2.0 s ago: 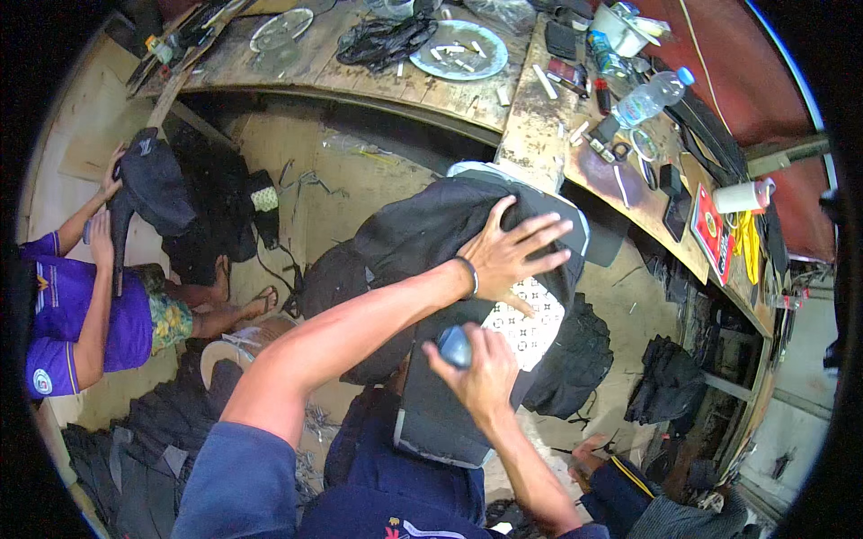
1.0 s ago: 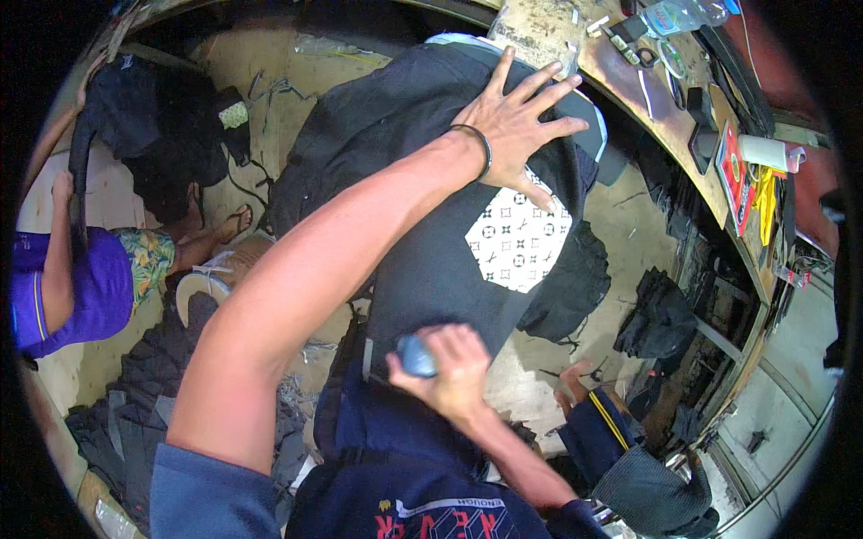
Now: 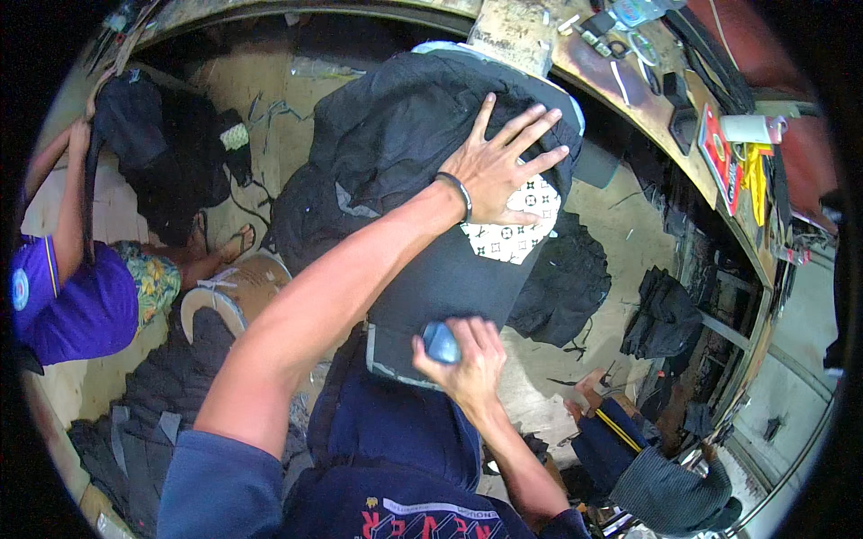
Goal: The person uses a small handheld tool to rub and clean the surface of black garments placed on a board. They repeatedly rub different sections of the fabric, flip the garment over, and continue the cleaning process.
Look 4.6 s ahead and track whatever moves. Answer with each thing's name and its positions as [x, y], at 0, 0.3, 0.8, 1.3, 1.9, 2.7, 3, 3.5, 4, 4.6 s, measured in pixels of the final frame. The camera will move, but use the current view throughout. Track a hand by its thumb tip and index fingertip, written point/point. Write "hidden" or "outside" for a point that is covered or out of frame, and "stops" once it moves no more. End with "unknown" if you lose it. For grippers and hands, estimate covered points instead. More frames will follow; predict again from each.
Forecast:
blue handheld rubbing block: [440, 342] [558, 175] [298, 283] [559, 119] [552, 118] [551, 111] [441, 221] [412, 286] [453, 215] [420, 220]
black shorts with white patterned pocket: [445, 236] [440, 224] [445, 312] [456, 191] [454, 199] [448, 195] [478, 177] [472, 196] [475, 189] [485, 192]
left hand: [536, 214]/[568, 152] [447, 168]/[405, 113] [331, 288]/[319, 269] [449, 92]/[399, 52] [494, 164]/[458, 116] [472, 150]/[451, 135] [488, 149]/[472, 65] [492, 142]/[448, 35] [490, 139]/[448, 40] [503, 131]/[457, 36]
right hand: [426, 328]/[455, 311] [514, 181]/[575, 171] [289, 309]/[326, 259] [514, 123]/[575, 123] [516, 111]/[569, 115] [517, 109]/[572, 113] [429, 231]/[458, 186] [393, 290]/[405, 254] [433, 220]/[458, 197] [403, 217]/[433, 205]

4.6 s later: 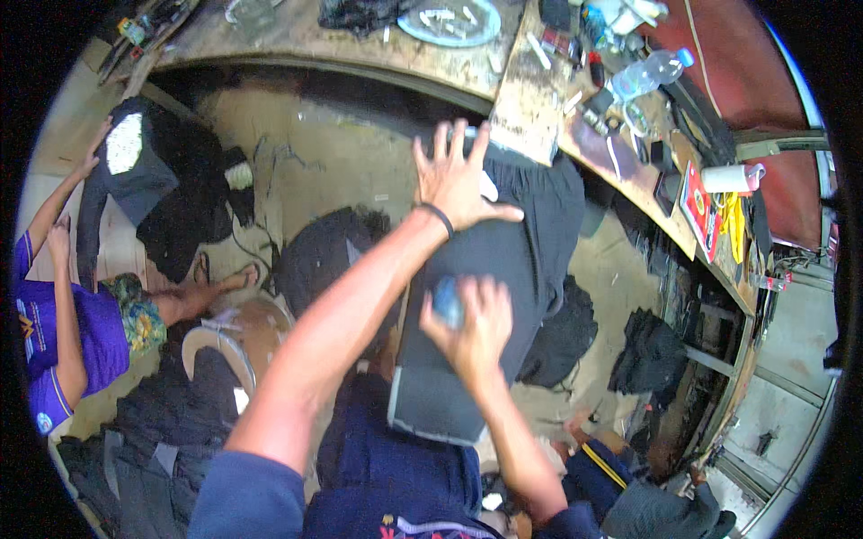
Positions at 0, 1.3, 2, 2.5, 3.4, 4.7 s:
blue handheld rubbing block: [448, 302] [495, 439] [426, 448] [556, 365] [515, 313] [482, 301]
black shorts with white patterned pocket: [492, 263] [556, 345] stops
black shorts with white patterned pocket: [330, 263] [347, 283] [389, 435] [461, 393] [480, 292] [470, 268]
left hand: [518, 216]/[481, 120] [374, 329]/[371, 312] [397, 466]/[380, 454] [492, 314]/[495, 279] [514, 240]/[505, 216] [521, 228]/[499, 194]
right hand: [432, 298]/[460, 289] [504, 418]/[523, 413] [427, 453]/[436, 438] [559, 333]/[582, 303] [536, 308]/[545, 298] [462, 318]/[488, 308]

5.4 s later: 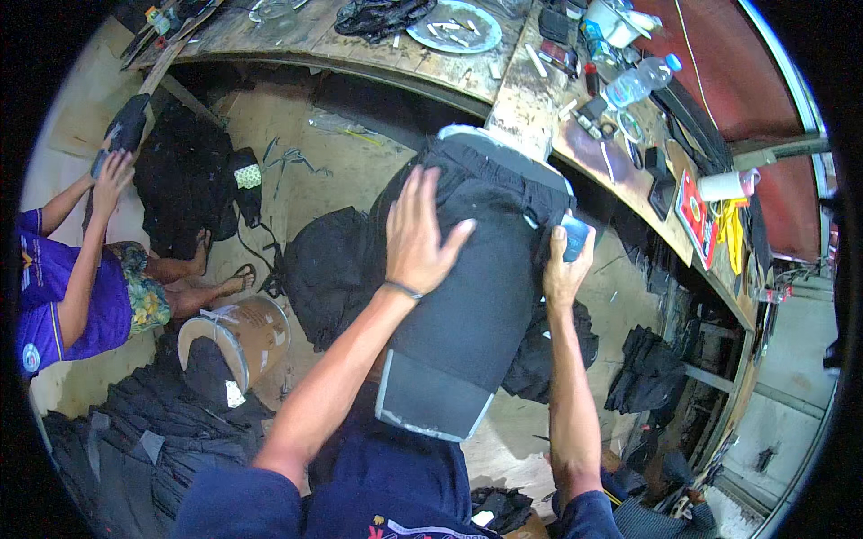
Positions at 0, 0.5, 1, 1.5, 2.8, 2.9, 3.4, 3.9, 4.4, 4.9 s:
blue handheld rubbing block: [573, 239] [363, 325] [561, 195] [521, 255] [437, 300] [428, 316] [506, 267] [505, 369] [480, 420] [442, 320]
black shorts with white patterned pocket: [472, 269] [464, 353] [462, 277] [475, 261] [486, 255] [485, 257] [478, 249] [455, 336] [423, 363] [444, 272]
left hand: [467, 221]/[430, 170] [339, 346]/[331, 326] [488, 227]/[423, 149] [522, 216]/[509, 130] [535, 214]/[542, 144] [534, 214]/[539, 143] [535, 209]/[531, 132] [392, 345]/[397, 334] [429, 392]/[454, 328] [515, 287]/[565, 220]
right hand: [546, 239]/[565, 229] [344, 360]/[372, 321] [539, 194]/[567, 202] [498, 256]/[526, 246] [413, 347]/[432, 329] [414, 345]/[434, 326] [494, 270]/[514, 251] [497, 346]/[508, 349] [500, 379]/[497, 390] [419, 309]/[451, 296]

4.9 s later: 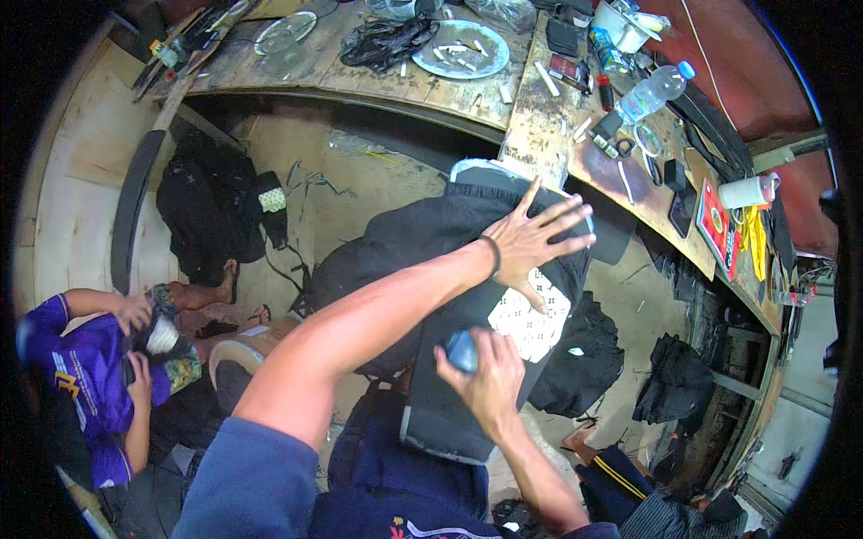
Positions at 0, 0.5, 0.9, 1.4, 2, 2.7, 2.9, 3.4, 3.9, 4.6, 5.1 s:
blue handheld rubbing block: [462, 352] [475, 327] [450, 379] [498, 364] [524, 342] [549, 296] [575, 247] [572, 250] [451, 356] [461, 391] [473, 296]
black shorts with white patterned pocket: [465, 303] [460, 308] [468, 315] [469, 307] [461, 370] [483, 330] [493, 294] [487, 298] [505, 299] [502, 291] [514, 279]
left hand: [536, 315]/[584, 247] [543, 306]/[585, 240] [544, 297]/[581, 233] [536, 295]/[578, 231] [415, 349]/[410, 335] [472, 262]/[431, 235] [499, 244]/[463, 198] [508, 281]/[478, 271] [516, 264]/[512, 204] [521, 249]/[498, 157] [524, 242]/[501, 157]
right hand: [440, 342]/[472, 329] [431, 365]/[456, 354] [438, 382]/[459, 366] [463, 386]/[487, 375] [491, 351]/[543, 327] [514, 299]/[565, 284] [551, 238]/[587, 239] [547, 242]/[581, 245] [441, 352]/[458, 318] [457, 365]/[471, 343] [453, 321]/[478, 302]

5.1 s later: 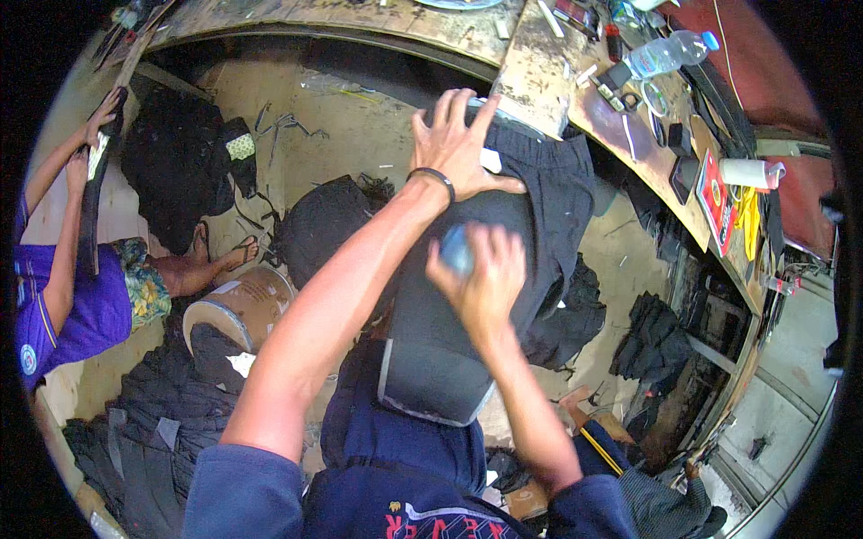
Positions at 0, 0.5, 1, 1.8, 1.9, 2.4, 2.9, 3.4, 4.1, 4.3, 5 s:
blue handheld rubbing block: [456, 251] [519, 317] [551, 461] [452, 434] [433, 427] [523, 406] [539, 316] [525, 283] [451, 246] [454, 275] [581, 227]
black shorts with white patterned pocket: [499, 229] [468, 257] [553, 423] [573, 314] stops
black shorts with white patterned pocket: hidden [328, 267] [328, 267] [356, 249] [352, 313] [440, 482] [477, 323] [505, 309] [497, 201] [506, 200] [497, 240]
left hand: [514, 191]/[492, 96] [410, 303]/[402, 267] [511, 447]/[515, 404] [368, 278]/[375, 271] [373, 373]/[387, 361] [451, 345]/[420, 326] [532, 268]/[547, 213] [514, 223]/[514, 192] [546, 189]/[514, 150] [544, 185]/[514, 148] [531, 164]/[516, 114]
right hand: [433, 277]/[462, 257] [535, 301]/[518, 291] [573, 442]/[570, 435] [453, 419]/[463, 406] [422, 426]/[431, 408] [521, 374]/[518, 373] [530, 307]/[541, 291] [537, 274]/[556, 268] [428, 255]/[458, 236] [438, 265]/[462, 241] [549, 226]/[571, 219]

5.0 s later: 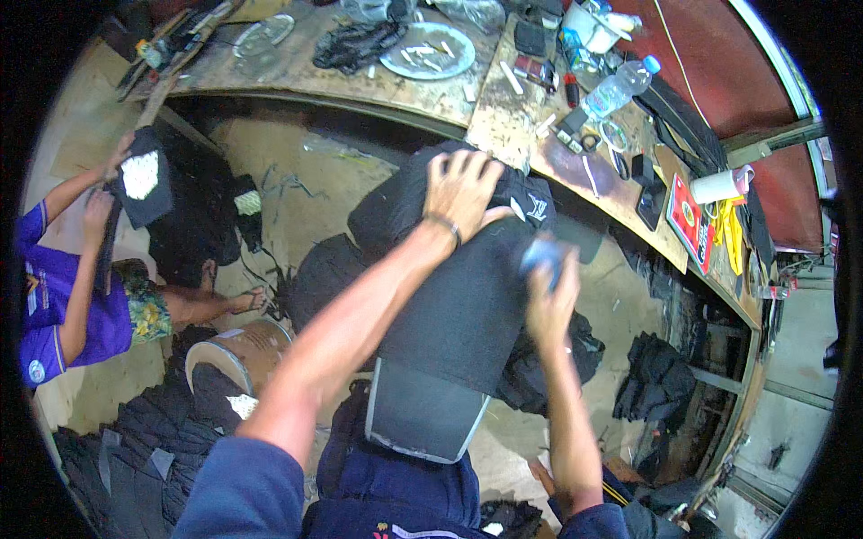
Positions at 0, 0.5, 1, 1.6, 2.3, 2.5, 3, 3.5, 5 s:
blue handheld rubbing block: [542, 259] [370, 375] [551, 223] [484, 331] [425, 372] [421, 327] [468, 249] [443, 364] [491, 398]
black shorts with white patterned pocket: [458, 269] [419, 454] [469, 297] [475, 230] [453, 245] [456, 243] [439, 228] [459, 257] [410, 373]
left hand: [500, 211]/[483, 168] [345, 387]/[347, 373] [488, 239]/[422, 175] [519, 198]/[486, 127] [528, 200]/[534, 153] [535, 204]/[543, 166] [536, 196]/[531, 160] [530, 180]/[523, 148] [446, 383]/[465, 320]
right hand: [512, 260]/[535, 254] [346, 375]/[387, 332] [536, 222]/[561, 224] [476, 315]/[496, 300] [418, 349]/[432, 334] [410, 339]/[427, 324] [437, 297]/[454, 278] [434, 346]/[453, 324] [481, 376]/[490, 388]

